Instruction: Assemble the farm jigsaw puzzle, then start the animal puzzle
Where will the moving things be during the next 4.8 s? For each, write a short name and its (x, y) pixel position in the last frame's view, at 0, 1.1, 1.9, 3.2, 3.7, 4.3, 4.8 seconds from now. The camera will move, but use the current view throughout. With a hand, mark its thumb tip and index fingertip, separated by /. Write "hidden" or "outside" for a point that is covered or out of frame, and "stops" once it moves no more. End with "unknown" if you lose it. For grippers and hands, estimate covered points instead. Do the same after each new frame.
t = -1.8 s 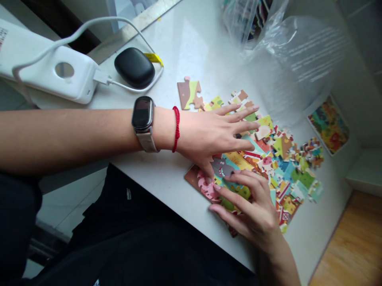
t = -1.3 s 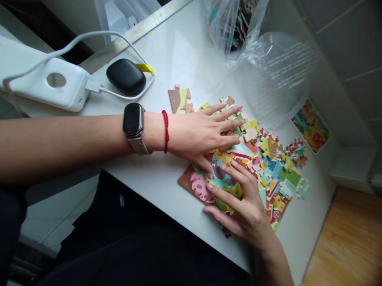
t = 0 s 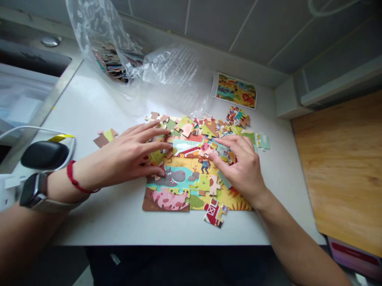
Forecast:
left hand: (165, 170)/(173, 151) (144, 160)/(151, 131) (145, 139)/(143, 128) (158, 146)/(158, 140) (159, 147)/(160, 142) (168, 161)/(174, 151) (168, 166)/(178, 157)
right hand: (212, 153)/(213, 142) (208, 154)/(205, 143) (209, 153)/(207, 139) (234, 135)/(240, 131) (234, 132)/(239, 122) (237, 131)/(237, 124) (233, 136)/(232, 131)

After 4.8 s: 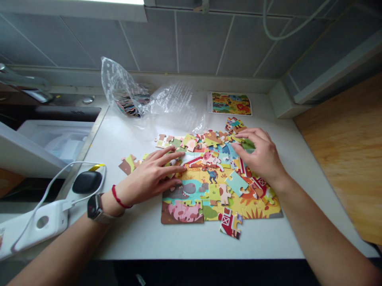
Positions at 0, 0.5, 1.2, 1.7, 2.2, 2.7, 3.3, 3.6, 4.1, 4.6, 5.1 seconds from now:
pink pig puzzle piece: (212, 158) (212, 158) hidden hidden hidden hidden hidden hidden (217, 169) (216, 164) (216, 162)
brown-spotted cow puzzle piece: (167, 181) (167, 181) (167, 181) (167, 181) (167, 181) (167, 181) (167, 181) (167, 176) (186, 160) stops
left hand: (178, 180)/(186, 171) (175, 171)/(181, 162) (168, 162)/(165, 161) (166, 159)/(165, 157) (169, 161)/(173, 158) (155, 160)/(166, 159) (140, 140)/(152, 133) (146, 143)/(157, 135) (163, 156)/(170, 151) (176, 177)/(185, 172) (178, 177)/(186, 175)
right hand: (232, 145)/(231, 139) (209, 171)/(200, 158) (204, 163)/(197, 158) (192, 150)/(188, 145) (194, 147)/(189, 141) (209, 157)/(207, 153) (189, 185)/(185, 179) (165, 187)/(165, 171) (213, 168)/(226, 174) (222, 186)/(228, 184) (218, 170)/(220, 162)

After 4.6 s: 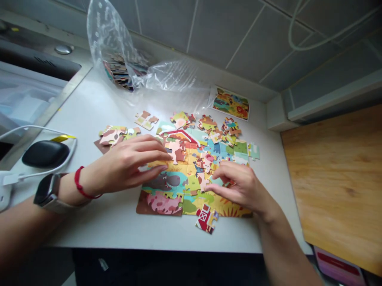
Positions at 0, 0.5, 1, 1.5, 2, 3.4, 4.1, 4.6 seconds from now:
pink pig puzzle piece: (207, 160) (207, 158) (216, 157) (216, 155) (210, 160) (157, 136) (161, 140) (165, 144)
brown-spotted cow puzzle piece: (175, 151) (175, 151) (175, 151) (177, 151) (178, 164) (175, 164) (184, 150) (187, 152)
left hand: (164, 167)/(174, 164) (165, 167)/(174, 166) (165, 162)/(173, 159) (165, 168)/(177, 163) (167, 170)/(180, 156) (162, 149)/(167, 127) (165, 150)/(157, 147) (167, 148)/(165, 154)
right hand: (209, 183)/(215, 183) (207, 167)/(210, 159) (214, 159)/(216, 151) (215, 160)/(219, 147) (213, 157)/(217, 147) (177, 173)/(177, 159) (190, 153)/(198, 149) (194, 151)/(197, 147)

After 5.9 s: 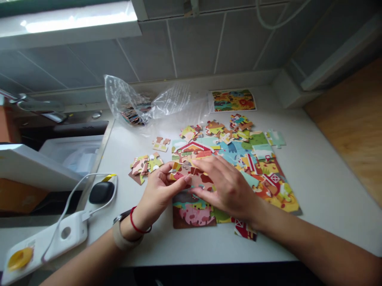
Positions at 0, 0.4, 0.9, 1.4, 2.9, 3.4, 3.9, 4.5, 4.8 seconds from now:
pink pig puzzle piece: (183, 170) (184, 171) (186, 169) (248, 122) (297, 114) (304, 111) (303, 110) (303, 110) (306, 108)
brown-spotted cow puzzle piece: (202, 180) (200, 182) (202, 181) (269, 133) (308, 131) (315, 129) stops
left hand: (192, 176)/(187, 171) (194, 177)/(189, 170) (197, 180)/(189, 170) (190, 176)/(188, 165) (256, 202)/(269, 176) (286, 193)/(275, 159) (271, 171)/(268, 150) (281, 175)/(282, 161) (286, 193)/(292, 180)
right hand: (195, 185)/(193, 164) (197, 183)/(192, 168) (197, 183)/(193, 166) (252, 141)/(251, 119) (301, 130)/(291, 120) (307, 123)/(295, 118) (309, 123)/(295, 117) (310, 122)/(295, 118) (313, 122)/(296, 117)

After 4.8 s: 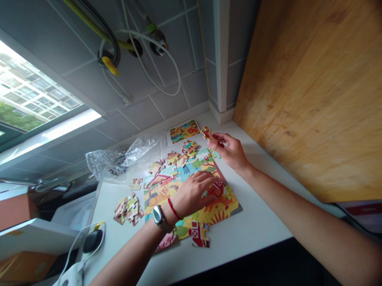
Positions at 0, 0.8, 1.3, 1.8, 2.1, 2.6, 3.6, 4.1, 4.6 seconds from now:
light blue puzzle piece: hidden (190, 192) (193, 193) (193, 193) (192, 190) (188, 189) (205, 187) (159, 186) (153, 193)
red barn window puzzle piece: (219, 185) (206, 182) (206, 182) (206, 182) (206, 182) (206, 182) (208, 178) hidden hidden
left hand: (219, 195)/(223, 183) (191, 213)/(195, 182) (187, 196)/(191, 179) (196, 206)/(200, 183) (192, 196)/(198, 186) (194, 197)/(198, 180) (206, 197)/(210, 176) (166, 192)/(169, 178) (177, 207)/(179, 182)

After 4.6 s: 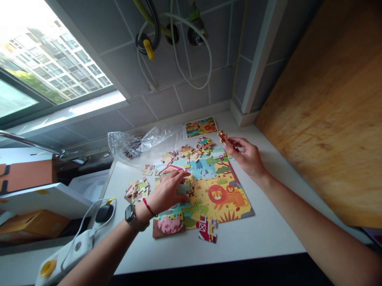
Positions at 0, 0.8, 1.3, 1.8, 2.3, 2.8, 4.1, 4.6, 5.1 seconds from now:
pink pig puzzle piece: (223, 137) (199, 185) (195, 194) (194, 194) (194, 193) (195, 193) (194, 195) (191, 192) (190, 186)
brown-spotted cow puzzle piece: (233, 147) (212, 186) (207, 194) (206, 193) (206, 191) (208, 191) (205, 191) (203, 191) (204, 186)
light blue puzzle piece: (165, 181) (155, 191) (134, 200) (131, 207) stops
left hand: (186, 199)/(191, 176) (163, 197)/(166, 184) (141, 202)/(143, 187) (160, 227)/(163, 207) (163, 235)/(157, 211) (163, 234)/(161, 216) (164, 234)/(162, 218) (155, 227)/(158, 219) (181, 190)/(185, 186)
right hand: (224, 146)/(226, 141) (203, 190)/(199, 177) (202, 198)/(195, 186) (200, 199)/(196, 187) (201, 199)/(195, 185) (202, 199)/(197, 186) (200, 197)/(195, 188) (199, 195)/(193, 189) (199, 189)/(194, 184)

